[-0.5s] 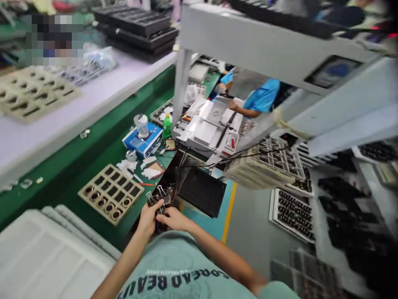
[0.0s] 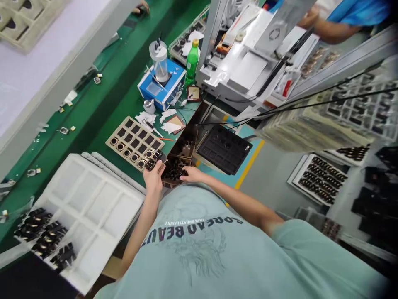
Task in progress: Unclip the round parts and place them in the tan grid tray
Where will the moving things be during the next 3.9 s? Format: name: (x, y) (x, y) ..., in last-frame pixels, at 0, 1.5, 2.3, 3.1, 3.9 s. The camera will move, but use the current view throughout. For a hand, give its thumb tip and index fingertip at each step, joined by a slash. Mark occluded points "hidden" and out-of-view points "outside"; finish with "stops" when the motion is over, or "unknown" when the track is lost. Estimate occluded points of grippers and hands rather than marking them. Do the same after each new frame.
round gold-rimmed part: (159, 159) (176, 164) (212, 140) (176, 144) (145, 154)
round gold-rimmed part: (152, 164) (173, 168) (186, 142) (168, 153) (133, 196)
left hand: (163, 161)/(156, 160) (175, 165)/(174, 164) (183, 137)/(185, 134) (177, 149)/(176, 150) (127, 189)/(139, 187)
right hand: (180, 178)/(182, 173) (179, 173)/(176, 159) (206, 141)/(209, 140) (179, 145)/(178, 147) (145, 159)/(146, 154)

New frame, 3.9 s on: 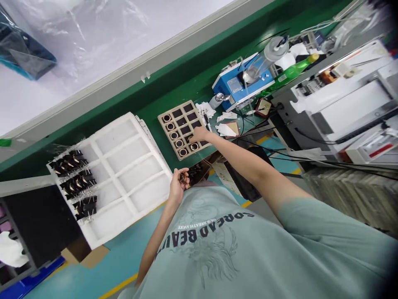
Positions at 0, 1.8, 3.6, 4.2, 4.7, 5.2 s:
round gold-rimmed part: (182, 177) (185, 134) (184, 124) stops
round gold-rimmed part: (90, 205) (90, 205) hidden (241, 153) (231, 171) (217, 176)
round gold-rimmed part: (81, 209) (81, 209) hidden (234, 154) (225, 158) (223, 158)
left hand: (177, 167)/(188, 170) (173, 180)/(176, 180) unknown
right hand: (188, 143)/(193, 138) (185, 136)/(184, 133) (197, 171)/(194, 172) (256, 156)/(247, 165) (232, 181)/(230, 171) (219, 183)/(219, 187)

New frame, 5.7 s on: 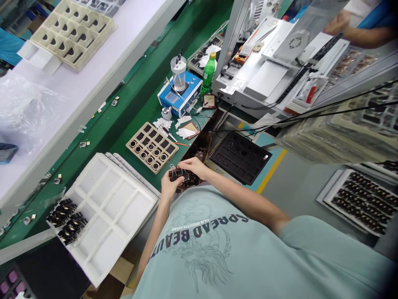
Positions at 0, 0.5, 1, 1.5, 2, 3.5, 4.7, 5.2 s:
round gold-rimmed part: (184, 175) (186, 175) (185, 182) (194, 159) (211, 142) (146, 150) stops
round gold-rimmed part: (175, 174) (180, 176) (176, 180) (191, 165) (197, 148) (134, 201) (126, 200) (125, 203)
left hand: (185, 177)/(177, 168) (192, 183)/(187, 170) (185, 181)/(180, 172) (190, 161)/(192, 161) (197, 145)/(195, 145) (148, 192)/(149, 189) (141, 190)/(146, 192) (141, 191)/(146, 192)
right hand: (179, 164)/(178, 167) (181, 170)/(180, 172) (188, 163)/(190, 165) (192, 162)/(192, 155) (211, 142)/(212, 139) (148, 150)/(152, 148) (148, 151)/(151, 147) (151, 149)/(153, 146)

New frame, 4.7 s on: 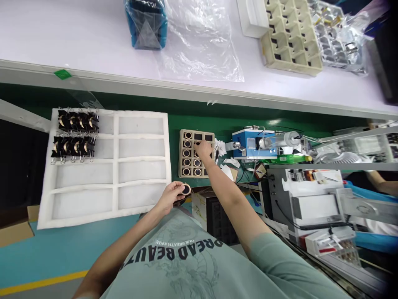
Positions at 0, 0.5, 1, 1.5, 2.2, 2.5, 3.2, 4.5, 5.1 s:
round gold-rimmed part: (197, 145) (198, 146) (198, 146) (198, 148) (203, 139) stops
round gold-rimmed part: (186, 189) (183, 190) (182, 188) (186, 183) (189, 172) (206, 141) (199, 139) (200, 125) (200, 125)
round gold-rimmed part: (88, 147) (88, 147) (88, 147) (88, 147) (88, 147) (88, 147) (88, 147) (80, 140) (248, 195)
round gold-rimmed part: (78, 147) (78, 147) (78, 147) (78, 147) (78, 147) (78, 147) (78, 147) (68, 140) (252, 211)
left hand: (187, 185)/(184, 187) (185, 184)/(183, 188) (184, 184)/(182, 187) (186, 181)/(186, 181) (192, 175)/(188, 173) (187, 181)/(185, 181) (170, 194)/(170, 197) (89, 148)/(80, 151) (264, 219)/(249, 206)
right hand: (196, 146)/(200, 146) (200, 148)/(203, 147) (196, 147)/(202, 143) (201, 151)/(203, 148) (192, 180)/(186, 168) (201, 148)/(201, 142) (199, 143)/(199, 141) (193, 201)/(189, 200) (256, 207)/(233, 202)

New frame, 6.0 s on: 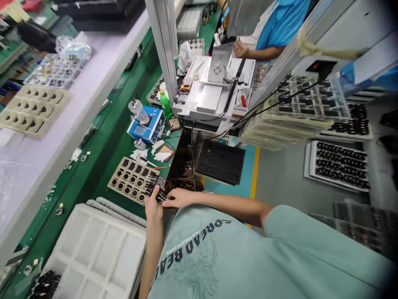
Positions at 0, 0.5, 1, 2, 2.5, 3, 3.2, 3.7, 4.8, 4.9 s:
round gold-rimmed part: (160, 195) (172, 206) (172, 201) (167, 209) (186, 164) (183, 163) (170, 171) (152, 187) (153, 187) (151, 184)
round gold-rimmed part: (157, 183) (151, 191) (162, 205) (163, 215) (177, 175) (175, 172) (163, 179) (147, 202) (146, 216) (146, 211)
left hand: (159, 184)/(154, 183) (153, 192)/(149, 192) (173, 204)/(165, 198) (166, 211)/(164, 208) (176, 173)/(175, 170) (180, 170)/(177, 168) (171, 175)/(170, 176) (147, 192)/(150, 193) (144, 212)/(144, 214) (142, 209)/(143, 211)
right hand: (165, 205)/(172, 206) (172, 211)/(175, 205) (164, 191)/(166, 195) (169, 212)/(164, 196) (184, 167)/(185, 161) (183, 157)/(181, 166) (170, 167)/(170, 173) (151, 191)/(148, 186) (153, 194)/(152, 188) (151, 205)/(148, 197)

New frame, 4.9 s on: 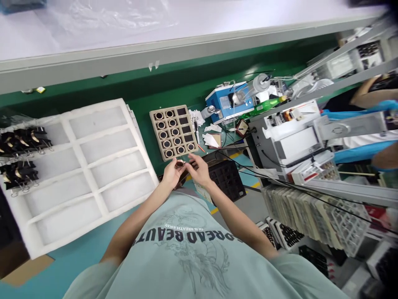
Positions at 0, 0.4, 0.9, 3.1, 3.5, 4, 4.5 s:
round gold-rimmed part: (181, 164) (194, 158) (189, 142) (192, 129) stops
round parts with black binder clips: (19, 174) (19, 174) (19, 174) (188, 152) (229, 157) (240, 165) (236, 171)
left hand: (177, 157)/(178, 161) (192, 156)/(191, 159) (180, 173)/(183, 176) (210, 159)/(203, 152) (248, 164)/(243, 155) (256, 170)/(248, 161) (253, 175)/(242, 167)
right hand: (188, 162)/(188, 153) (192, 162)/(191, 153) (190, 145)/(189, 143) (207, 147)/(195, 156) (252, 157)/(247, 164) (246, 179)/(249, 180) (227, 181)/(226, 187)

